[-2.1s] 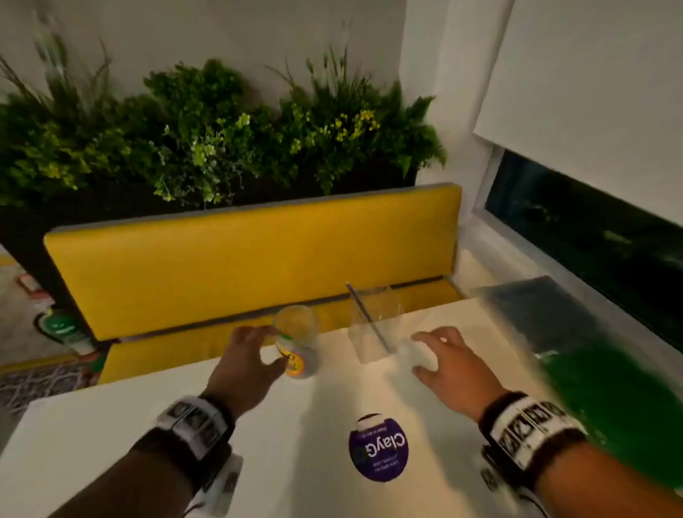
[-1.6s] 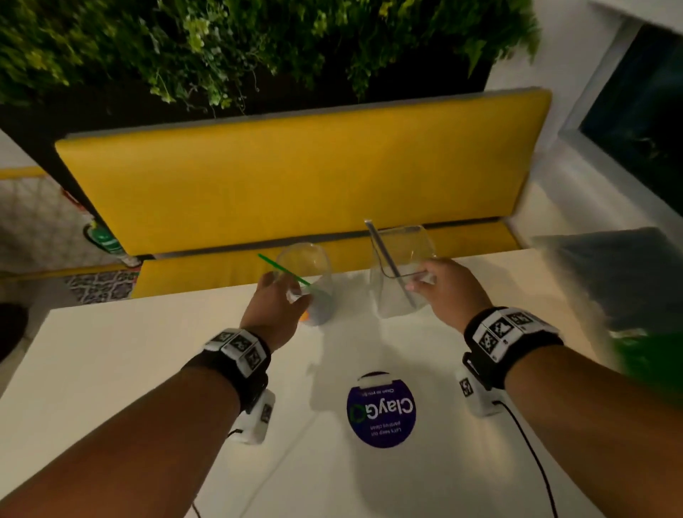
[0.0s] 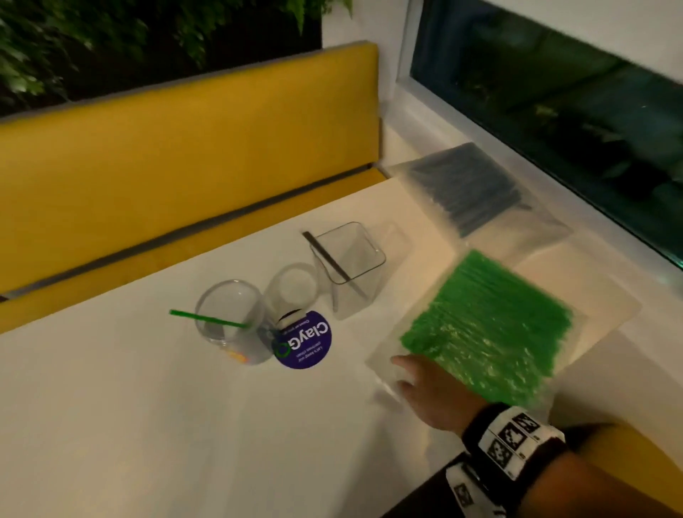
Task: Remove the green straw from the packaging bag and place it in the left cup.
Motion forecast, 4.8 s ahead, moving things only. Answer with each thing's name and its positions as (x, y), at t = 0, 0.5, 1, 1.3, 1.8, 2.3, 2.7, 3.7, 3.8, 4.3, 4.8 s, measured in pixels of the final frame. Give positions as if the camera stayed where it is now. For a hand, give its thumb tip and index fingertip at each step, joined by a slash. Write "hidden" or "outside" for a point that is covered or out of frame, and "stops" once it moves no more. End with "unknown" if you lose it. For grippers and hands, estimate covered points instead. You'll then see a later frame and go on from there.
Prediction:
clear zip bag for green straws: hidden hidden hidden (324, 373) (294, 404) (254, 420) (266, 405) (305, 382) (302, 381) (290, 438) (301, 377)

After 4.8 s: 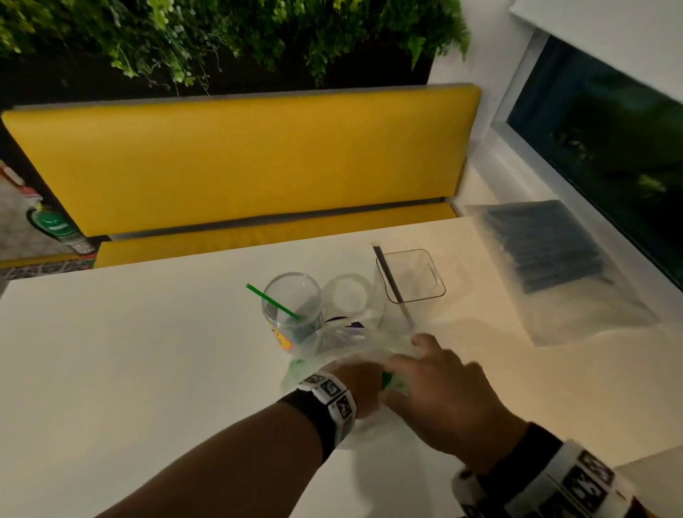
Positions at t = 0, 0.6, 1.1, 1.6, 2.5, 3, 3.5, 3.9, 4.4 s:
clear zip bag for green straws: (352, 374) (336, 388) (330, 390) (341, 409) (331, 412) (320, 401) (309, 391) (304, 400) (342, 428)
bunch of green straws: hidden (394, 384) (369, 372) (380, 373) (284, 285) stops
bunch of green straws: hidden hidden hidden hidden hidden hidden hidden (360, 399) (352, 359)
left hand: (376, 379)/(375, 376) (382, 384)/(393, 381) (367, 384)/(372, 377) (391, 393)/(397, 372) (295, 269)/(259, 221) (354, 391)/(361, 396) (354, 408)/(358, 370) (352, 396)/(350, 396) (358, 374)/(353, 371)
right hand: (382, 387)/(379, 362) (415, 375)/(384, 366) (386, 349)/(375, 347) (397, 377)/(381, 365) (379, 373)/(373, 375) (366, 406)/(342, 364) (379, 407)/(340, 364) (374, 377)/(349, 370) (393, 361)/(379, 358)

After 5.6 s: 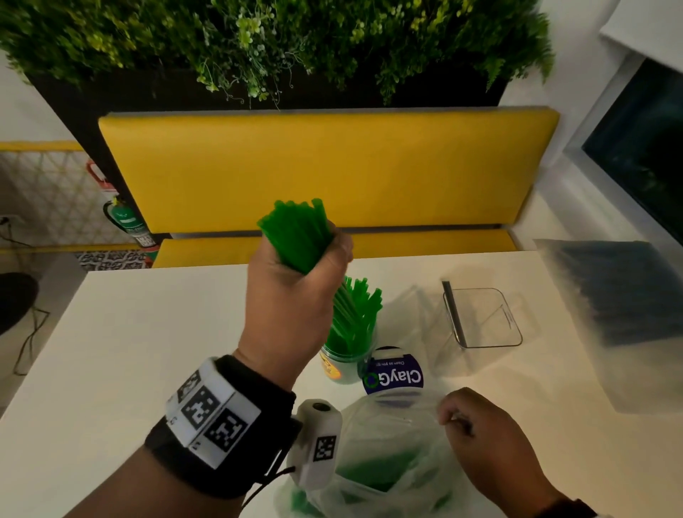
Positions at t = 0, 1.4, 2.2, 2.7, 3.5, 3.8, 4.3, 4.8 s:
clear zip bag for green straws: (379, 459) (342, 447) (331, 446) (353, 491) (384, 465) (396, 464) (390, 470) (378, 459)
bunch of green straws: hidden hidden hidden hidden hidden hidden (411, 467) (419, 452)
left hand: (340, 238)/(340, 251) (391, 325)/(361, 246) (364, 288)/(359, 279) (401, 392)/(399, 411) (384, 469)/(392, 452) (404, 468)/(407, 461) (411, 469)/(398, 449) (408, 474)/(410, 455)
right hand: (448, 425)/(443, 430) (385, 382)/(368, 334) (385, 386)/(367, 325) (386, 432)/(382, 413) (441, 445)/(404, 439) (427, 434)/(412, 393) (432, 442)/(395, 428) (445, 443)/(429, 437)

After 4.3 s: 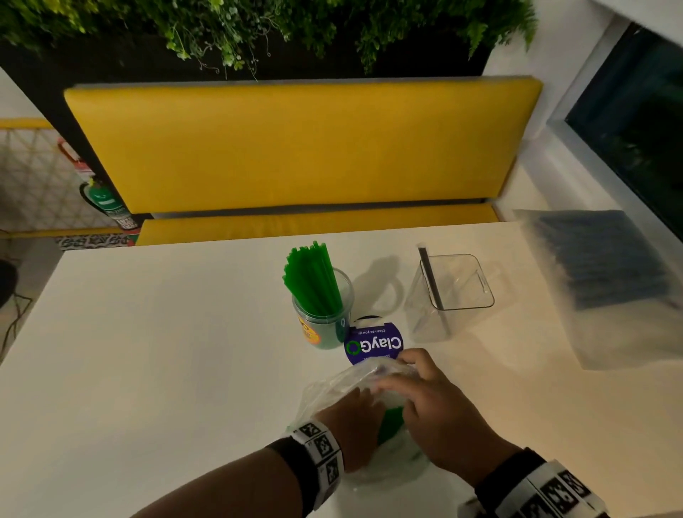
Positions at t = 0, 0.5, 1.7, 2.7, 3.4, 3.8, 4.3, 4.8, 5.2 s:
clear zip bag for green straws: (366, 423) (354, 413) (315, 406) (324, 418) (351, 434) (365, 435) (361, 453) (321, 419) (310, 410)
bunch of green straws: (390, 423) (395, 408) (308, 271) hidden hidden hidden hidden hidden hidden
bunch of green straws: hidden hidden hidden hidden (383, 433) (386, 413) (369, 364) (271, 226) (312, 262)
left hand: (388, 425)/(378, 409) (384, 428)/(387, 411) (340, 277)/(313, 236) (368, 294)/(359, 272) (369, 439)/(367, 418) (369, 430)/(383, 408) (404, 384)/(404, 383) (290, 205)/(279, 200) (345, 270)/(327, 254)
right hand: (406, 397)/(371, 385) (418, 397)/(401, 390) (368, 343)/(345, 298) (382, 361)/(368, 300) (404, 423)/(388, 441) (431, 411)/(403, 394) (419, 383)/(399, 334) (362, 340)/(339, 300) (360, 340)/(341, 300)

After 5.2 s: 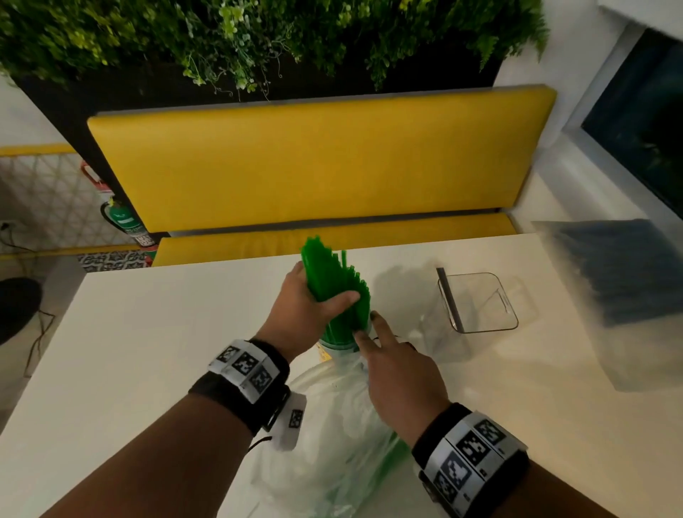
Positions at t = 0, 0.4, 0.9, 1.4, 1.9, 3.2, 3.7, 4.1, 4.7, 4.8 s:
clear zip bag for green straws: (329, 440) (323, 443) (326, 443) (338, 451) (361, 452) (373, 423) (392, 435) (382, 419) (364, 424) (364, 424)
bunch of green straws: hidden hidden hidden hidden (381, 419) (380, 405) (375, 395) (293, 293) (284, 253) (284, 252)
left hand: (361, 294)/(342, 276) (369, 301)/(340, 233) (367, 300)/(359, 280) (383, 299)/(363, 265) (382, 435)/(394, 425) (383, 417)/(388, 399) (392, 412)/(396, 411) (319, 275)/(324, 265) (288, 218)/(281, 219) (285, 216)/(279, 218)
right hand: (378, 366)/(358, 323) (375, 370)/(356, 323) (376, 365)/(359, 329) (389, 375)/(376, 317) (390, 415)/(382, 354) (431, 414)/(422, 415) (440, 396)/(432, 381) (471, 439)/(473, 441) (357, 340)/(356, 336) (358, 339)/(358, 338)

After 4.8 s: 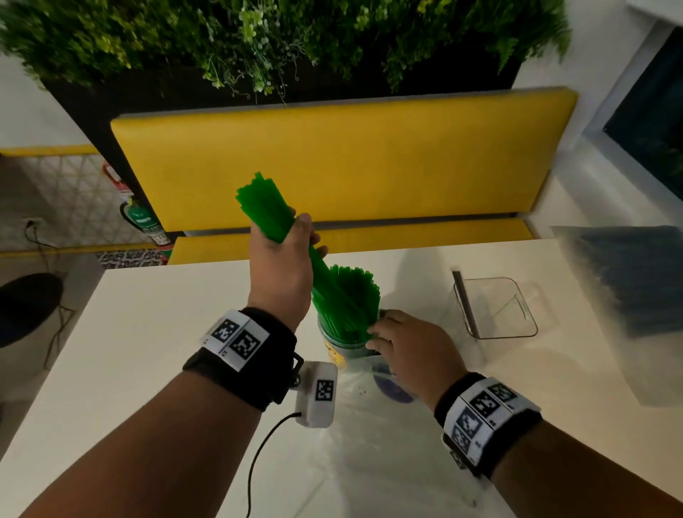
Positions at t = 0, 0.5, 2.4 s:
bunch of green straws: (300, 252) (345, 276) hidden
left hand: (302, 217)/(296, 218) (368, 272)/(349, 274) unknown

